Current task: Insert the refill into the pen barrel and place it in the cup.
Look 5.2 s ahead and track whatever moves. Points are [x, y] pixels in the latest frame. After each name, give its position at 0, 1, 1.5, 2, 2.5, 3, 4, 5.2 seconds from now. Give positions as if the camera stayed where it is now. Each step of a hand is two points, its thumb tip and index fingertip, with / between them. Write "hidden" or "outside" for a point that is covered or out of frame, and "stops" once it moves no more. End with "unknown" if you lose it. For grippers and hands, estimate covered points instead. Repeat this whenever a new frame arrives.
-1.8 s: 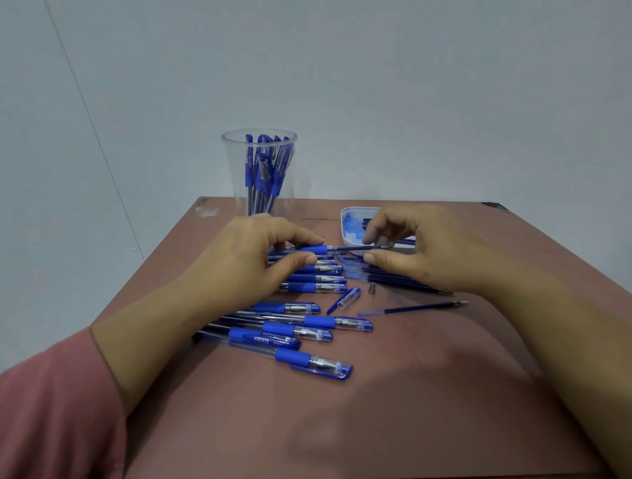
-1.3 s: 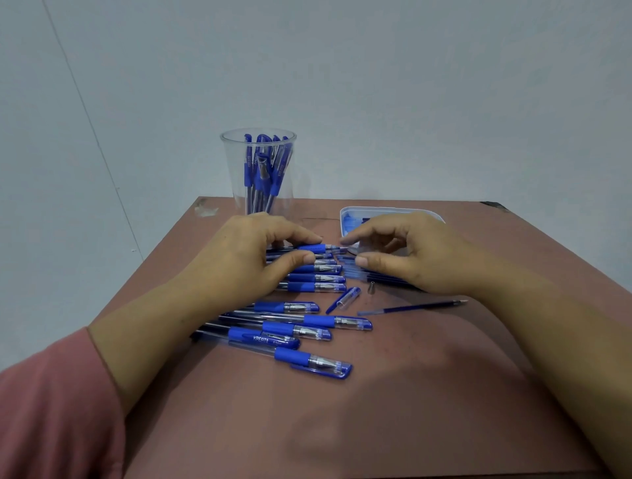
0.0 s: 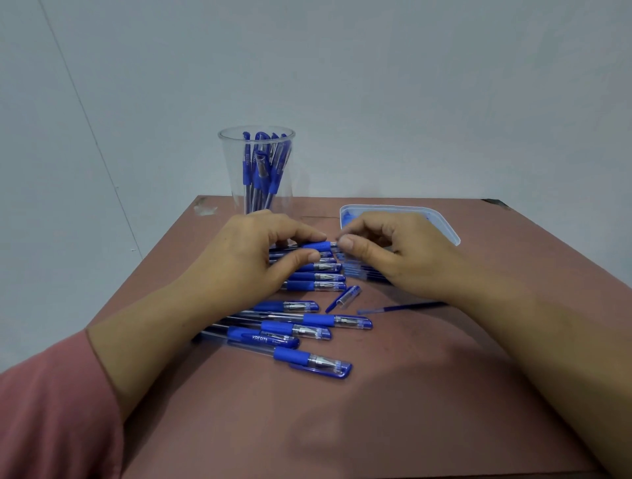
blue gel pen: [286, 249] [287, 248] [286, 248] [278, 243] [279, 247] [286, 249] [343, 200] [267, 185]
silver pen tip cone: [341, 243] [342, 245] [337, 245] [327, 239] [331, 243] hidden hidden hidden
clear pen cap with blue clip: [345, 298] [345, 298] [345, 298] [341, 296] [355, 240] [337, 245] [395, 179] hidden
left hand: [318, 255]/[329, 236] [315, 253]/[327, 235] [316, 256]/[329, 237] [304, 249]/[314, 230] [310, 252]/[320, 233] [316, 255]/[322, 234] [304, 365]/[284, 255] [303, 350]/[284, 259]
right hand: [338, 244]/[335, 245] [335, 254]/[332, 232] [334, 250]/[333, 243] [340, 301]/[325, 290] [352, 245]/[350, 238] [335, 249]/[330, 238] [381, 182]/[380, 170] [280, 136]/[265, 122]

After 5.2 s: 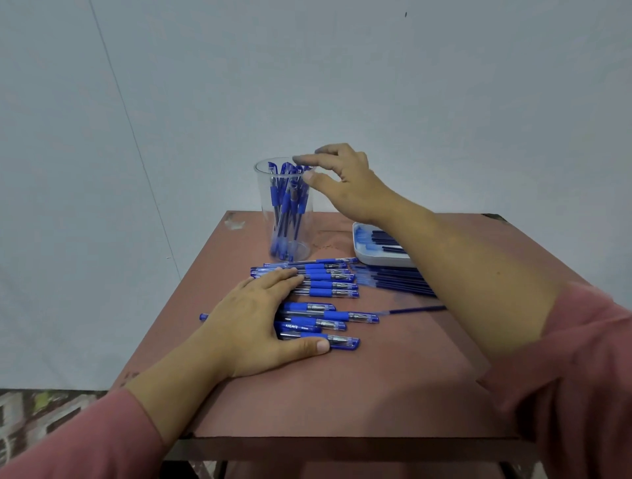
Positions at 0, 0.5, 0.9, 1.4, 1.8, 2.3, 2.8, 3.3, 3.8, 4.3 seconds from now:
blue gel pen: [318, 314] [318, 314] [326, 300] [334, 254] [323, 259] [306, 254] [303, 254] [313, 259] stops
clear pen cap with blue clip: [363, 317] [363, 317] [370, 294] [378, 252] [360, 254] [372, 251] [361, 299] stops
silver pen tip cone: hidden hidden hidden hidden hidden [340, 247] [343, 252] [351, 259] stops
left hand: [326, 343]/[307, 270] [326, 339]/[308, 270] [329, 337]/[307, 265] [357, 262]/[356, 242] [344, 263]/[348, 249] [327, 254]/[338, 239] [319, 261]/[333, 241] [332, 268]/[345, 249] stops
right hand: [305, 171]/[293, 159] [351, 298]/[347, 289] [351, 297]/[351, 289] [361, 253]/[356, 250] [359, 253]/[358, 251] [381, 250]/[382, 244] [362, 301]/[362, 292] [360, 261]/[363, 267] [351, 269]/[353, 260] [353, 260]/[349, 255]

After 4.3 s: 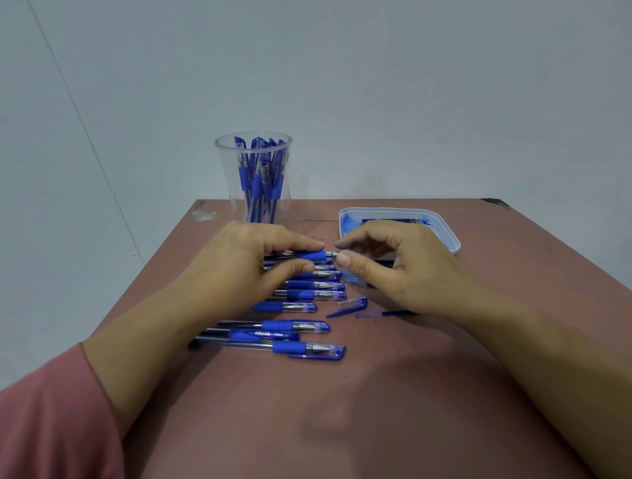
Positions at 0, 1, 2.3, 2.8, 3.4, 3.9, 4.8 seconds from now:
silver pen tip cone: [337, 256] [336, 258] [362, 257] [356, 288] stops
blue ink refill: hidden hidden hidden hidden [298, 261] [321, 261] [365, 255]
left hand: [313, 265]/[326, 240] [316, 269]/[332, 243] [302, 254]/[313, 241] [307, 263]/[321, 250] stops
right hand: [338, 256]/[332, 250] [332, 256]/[333, 264] [359, 257]/[353, 257] [357, 281]/[339, 283] [340, 258]/[333, 257] [344, 259]/[330, 257] [356, 257]/[341, 248]

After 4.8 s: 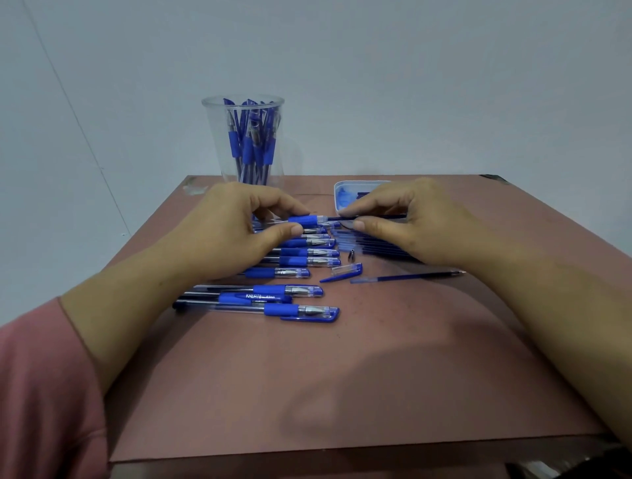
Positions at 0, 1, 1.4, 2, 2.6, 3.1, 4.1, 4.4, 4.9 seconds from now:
blue gel pen: [278, 222] [273, 222] [276, 225] [276, 223] [267, 214] [265, 211] [277, 221] stops
blue ink refill: [360, 217] [398, 213] [393, 213] [396, 214] hidden hidden hidden hidden hidden
blue ink refill: hidden hidden hidden [388, 198] [367, 201] [367, 211] [350, 213] [326, 219] [293, 223]
left hand: [304, 228]/[315, 213] [299, 226]/[308, 213] [302, 229]/[313, 218] [303, 228]/[313, 218] [294, 213]/[301, 201] [292, 209]/[298, 196] [306, 225]/[315, 211] [306, 228]/[317, 213] [308, 229]/[319, 215]
right hand: [351, 221]/[335, 211] [397, 203]/[389, 195] [399, 213]/[394, 212] [396, 201]/[388, 195] [377, 208]/[366, 199] [376, 219]/[364, 211] [351, 225]/[340, 206] [347, 223]/[338, 216] [342, 225]/[331, 218]

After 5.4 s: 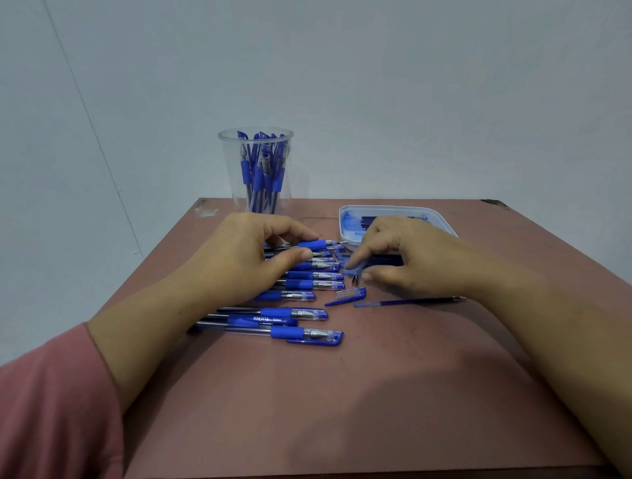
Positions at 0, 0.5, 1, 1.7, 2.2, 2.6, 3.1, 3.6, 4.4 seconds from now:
clear pen cap with blue clip: [348, 296] [348, 296] [348, 296] [348, 296] [348, 296] [348, 296] [348, 296] [348, 296] [355, 244]
silver pen tip cone: [355, 279] [363, 239] [344, 242] [342, 244] [341, 246] [341, 244] [343, 242] [332, 236] [336, 240]
right hand: [355, 275]/[342, 271] [362, 241]/[360, 237] [341, 251]/[340, 240] [334, 241]/[335, 248] [336, 245]/[337, 253] [337, 244]/[335, 252] [334, 250]/[333, 234] [346, 279]/[351, 271] [362, 244]/[363, 239]

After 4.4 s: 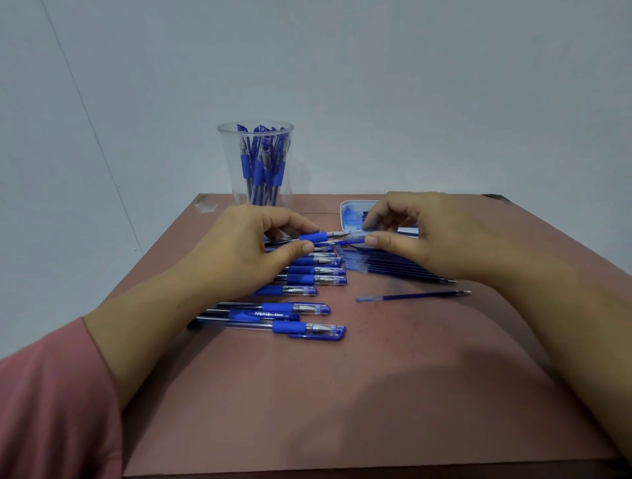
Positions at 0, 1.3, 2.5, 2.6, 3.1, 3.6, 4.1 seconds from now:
blue gel pen: [286, 241] [337, 223] [271, 171] [269, 174] hidden hidden hidden
clear pen cap with blue clip: [357, 238] [383, 214] hidden hidden hidden hidden hidden
blue gel pen: [289, 278] [289, 278] [289, 278] [289, 278] [289, 278] [300, 251] [301, 234]
clear pen cap with blue clip: [331, 279] [331, 279] [331, 279] [331, 279] [331, 279] [349, 236] [355, 223]
left hand: [314, 245]/[324, 231] [330, 286]/[296, 211] [332, 294]/[307, 240] [331, 295]/[306, 240] [332, 296]/[305, 238] [327, 265]/[327, 234] [336, 235]/[342, 217]
right hand: [364, 238]/[365, 233] [380, 213]/[379, 210] [271, 108]/[273, 118] [272, 115]/[270, 128] [333, 292]/[331, 280] [354, 241]/[353, 236] [356, 231]/[356, 219]

